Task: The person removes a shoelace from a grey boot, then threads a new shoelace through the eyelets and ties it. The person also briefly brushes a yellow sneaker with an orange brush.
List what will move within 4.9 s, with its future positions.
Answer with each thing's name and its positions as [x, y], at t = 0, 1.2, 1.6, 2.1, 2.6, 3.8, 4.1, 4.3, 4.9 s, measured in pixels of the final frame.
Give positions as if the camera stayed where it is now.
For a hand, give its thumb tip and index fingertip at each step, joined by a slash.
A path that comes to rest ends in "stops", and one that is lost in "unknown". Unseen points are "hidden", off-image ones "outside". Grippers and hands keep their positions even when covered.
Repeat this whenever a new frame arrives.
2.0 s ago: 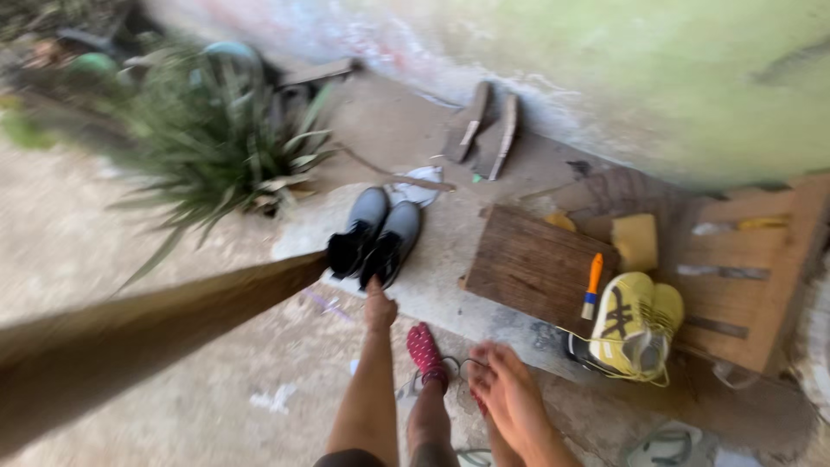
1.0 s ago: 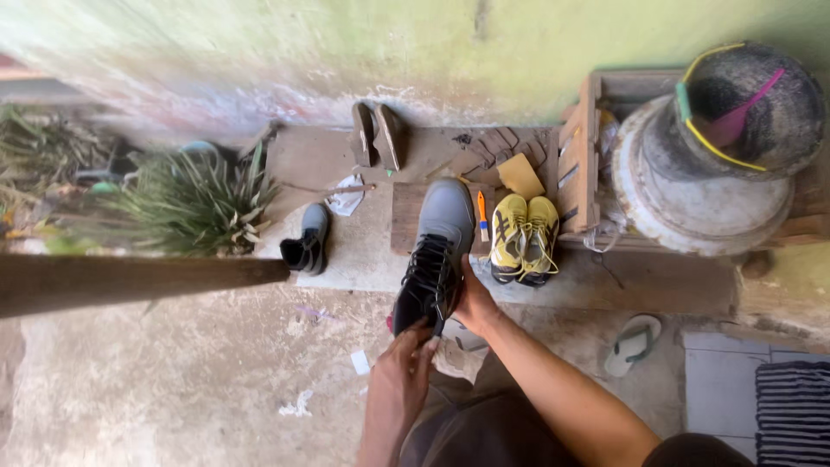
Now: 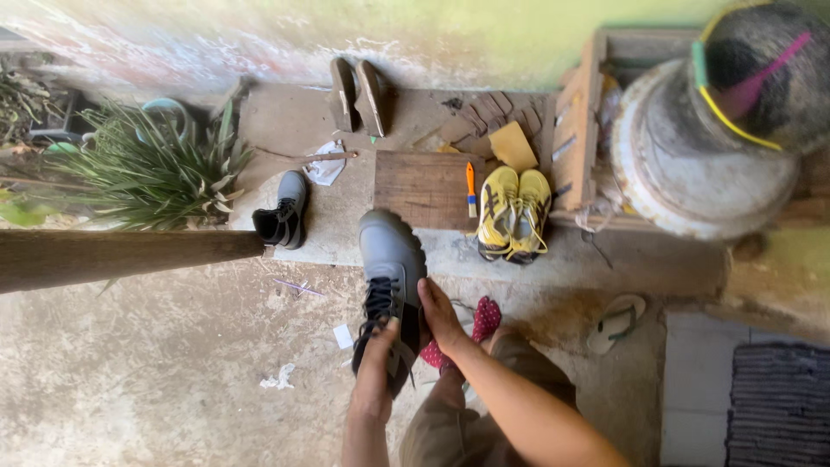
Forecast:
grey and black boot: [390, 292] [433, 289] [403, 312] [406, 258] [367, 234] [357, 247] stops
small wooden stool: [425, 189] [453, 179] [387, 171] [404, 111] [422, 97] [463, 123] [473, 130] [467, 161] [418, 199]
orange-handled brush: [471, 188] [473, 133] [415, 153] [429, 111] [444, 96] hidden hidden hidden [460, 183]
yellow sneaker with dark stripes: [498, 210] [498, 210] [498, 210] [498, 210] [498, 210] [441, 172] [457, 204] [459, 215] [463, 247]
black shoelace: [380, 298] [422, 290] [395, 307] [397, 251] [363, 222] [359, 231] [359, 231] [359, 231] hidden
left hand: [388, 329]/[393, 319] [404, 288]/[403, 284] [411, 292]/[407, 286] [414, 268]/[413, 266] [370, 234]/[371, 237] [438, 191]/[431, 194] [461, 225]/[453, 225] [467, 237]/[457, 231] [470, 258]/[464, 248]
right hand: [422, 280]/[409, 282] [474, 160]/[488, 141] [426, 177]/[429, 165] [453, 111]/[437, 101] [464, 102]/[458, 89] unknown

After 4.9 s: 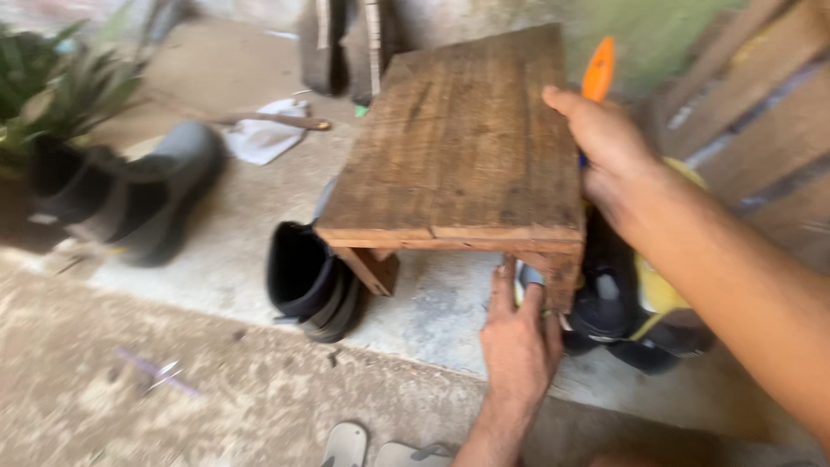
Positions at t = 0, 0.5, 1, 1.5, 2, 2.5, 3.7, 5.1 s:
grey and black boot: [311, 279] [311, 279] [293, 283] [229, 266] [223, 276] stops
small wooden stool: [460, 149] [438, 167] [414, 151] [420, 111] [428, 156] [424, 164] [451, 203] [466, 193]
orange-handled brush: [597, 78] [569, 101] [559, 107] [500, 150] [508, 154] [497, 233] [516, 155] [694, 71]
yellow sneaker with dark stripes: [532, 283] [513, 283] [513, 283] [513, 283] [513, 283] [522, 245] [500, 180] [507, 192]
yellow sneaker with dark stripes: [668, 279] [668, 279] [668, 279] [668, 279] [668, 279] [668, 279] [668, 279] [620, 104]
left hand: [546, 312]/[537, 284] [495, 365]/[471, 334] [241, 297]/[222, 277] [278, 293]/[212, 283] [398, 221]/[395, 220] [414, 247]/[409, 249] [489, 275]/[468, 244] [484, 289]/[464, 253]
right hand: [548, 87]/[530, 94] [522, 111]/[510, 118] [508, 111]/[496, 114] [483, 124]/[482, 126] [494, 145]/[487, 158] [519, 256]/[535, 206] [517, 178]/[526, 157] [700, 102]/[680, 122]

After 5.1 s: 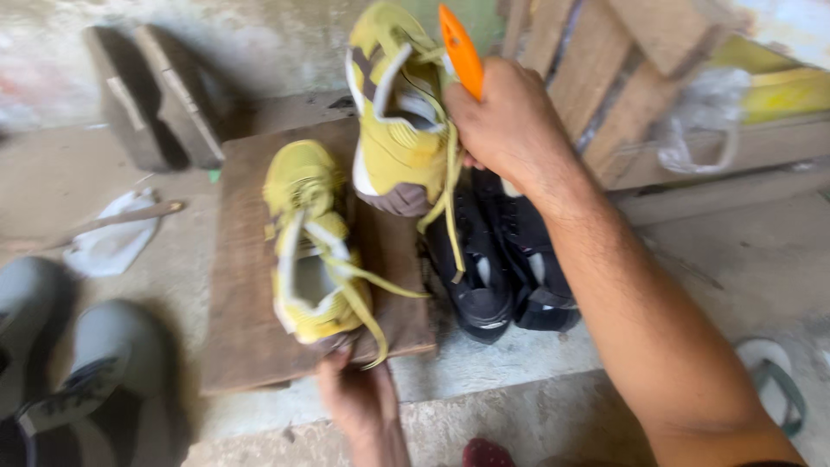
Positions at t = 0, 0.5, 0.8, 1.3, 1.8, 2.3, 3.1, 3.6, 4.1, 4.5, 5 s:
grey and black boot: [104, 396] [104, 396] [104, 396] [104, 396] [101, 403] [149, 390] [182, 387] [174, 373] [161, 378] [169, 375] [170, 388]
small wooden stool: [266, 266] [291, 258] [284, 264] [278, 269] stops
orange-handled brush: [462, 54] [472, 142] [448, 175] [122, 272] [236, 303] [237, 346] stops
yellow sneaker with dark stripes: [397, 114] [444, 181] [443, 183] [447, 171] stops
black shoelace: [80, 387] [80, 387] [80, 387] [80, 387] [85, 397] [142, 363] [162, 388] [157, 396] [151, 409] [154, 411] [162, 408]
left hand: [345, 348]/[325, 310] [368, 339]/[345, 307] [374, 335]/[351, 305] [295, 407]/[297, 397] outside outside outside outside/[37, 461] outside outside outside
right hand: [452, 93]/[451, 116] [466, 173]/[474, 183] [428, 208]/[445, 209] [184, 322]/[195, 268] [271, 364]/[264, 309] [57, 413]/[75, 405] [99, 437]/[100, 428] [91, 433]/[93, 428] [55, 441]/[57, 432] [76, 430]/[83, 422] [56, 418]/[65, 426]

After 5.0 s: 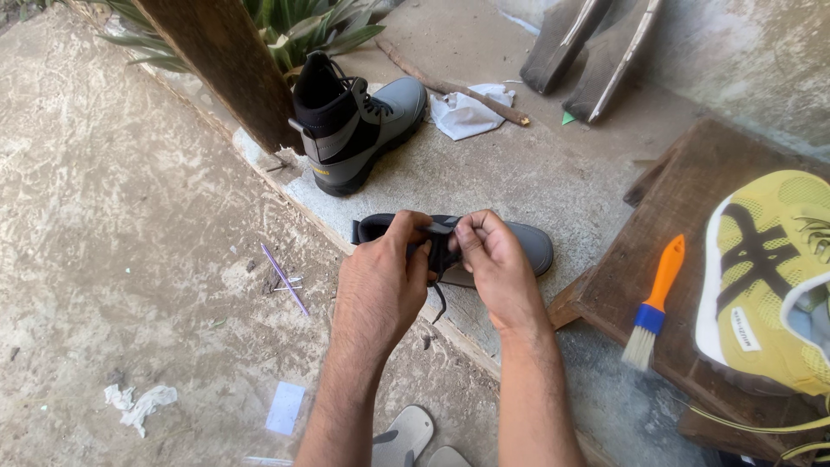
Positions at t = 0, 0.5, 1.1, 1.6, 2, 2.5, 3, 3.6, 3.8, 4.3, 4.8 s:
grey and black boot: [447, 249] [453, 263] [450, 270] [456, 267] [446, 276] [438, 280] [448, 277] stops
black shoelace: [440, 259] [454, 245] [449, 242] [453, 246] [448, 261] [444, 258] [451, 259] [451, 289] [460, 250] [454, 247] [453, 268]
left hand: [423, 244]/[420, 223] [413, 226]/[416, 206] [417, 219]/[413, 206] [414, 213]/[409, 205] [402, 211]/[410, 181] [421, 233]/[415, 207] [419, 239]/[412, 230] [421, 215]/[408, 215] [420, 220]/[408, 229] [417, 254]/[425, 228] [420, 246]/[424, 233]
right hand: [458, 224]/[450, 232] [446, 194]/[452, 202] [454, 170]/[449, 185] [485, 164]/[477, 187] [432, 244]/[435, 234] [433, 238]/[442, 230] [453, 227]/[463, 246] [453, 267]/[464, 281] [470, 217]/[476, 219] [451, 213]/[454, 213] [448, 253]/[451, 236]

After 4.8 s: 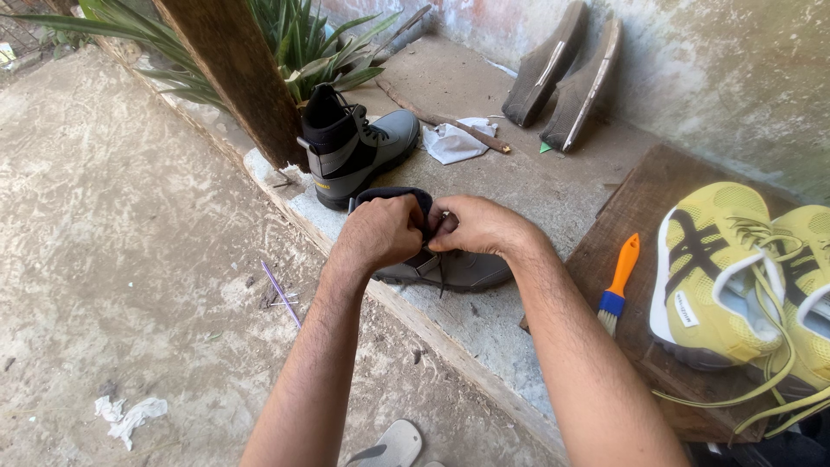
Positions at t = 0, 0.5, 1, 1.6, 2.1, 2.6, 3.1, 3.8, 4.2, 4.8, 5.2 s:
black shoelace: [438, 253] [439, 264] [444, 271] [442, 266] [437, 271] [449, 239] [446, 239] [442, 228] [442, 229] [459, 230] [445, 248]
left hand: [411, 234]/[414, 226] [415, 231]/[415, 218] [409, 210]/[404, 204] [412, 206]/[402, 203] [411, 219]/[404, 204] [416, 240]/[411, 207] [408, 217]/[401, 192] [409, 221]/[400, 196] [414, 231]/[403, 190] [403, 232]/[414, 190] [401, 216]/[410, 183]
right hand: [434, 243]/[437, 230] [432, 242]/[429, 230] [420, 246]/[424, 230] [423, 259]/[422, 253] [447, 267]/[436, 271] [440, 204]/[444, 205] [431, 209]/[428, 207] [433, 194]/[435, 203] [449, 159]/[437, 173] [456, 170]/[450, 180] [430, 204]/[437, 206]

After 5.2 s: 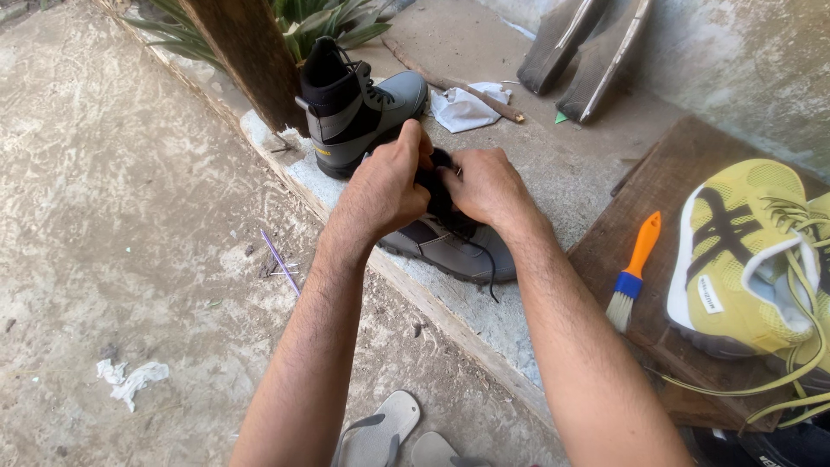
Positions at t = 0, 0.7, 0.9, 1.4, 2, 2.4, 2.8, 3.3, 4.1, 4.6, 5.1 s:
black shoelace: [456, 223] [447, 215] [440, 210] [418, 212] [445, 218] [432, 227] [437, 240] [461, 215] [447, 219] stops
left hand: [412, 187]/[423, 152] [433, 180]/[428, 177] [420, 127]/[416, 126] [406, 152]/[398, 150] [444, 170]/[433, 178] [435, 182]/[438, 170] [460, 196]/[444, 217] [465, 256]/[460, 251] [435, 192]/[421, 201] [437, 192]/[427, 198] [427, 206]/[426, 195]
right hand: [443, 175]/[450, 178] [466, 185]/[467, 188] [467, 197]/[469, 195] [452, 194]/[459, 190] [466, 164]/[468, 169] [451, 200]/[457, 196] [471, 238]/[457, 239] [470, 213]/[469, 216] [472, 201]/[477, 186] [439, 203]/[451, 198] [448, 193]/[449, 185]

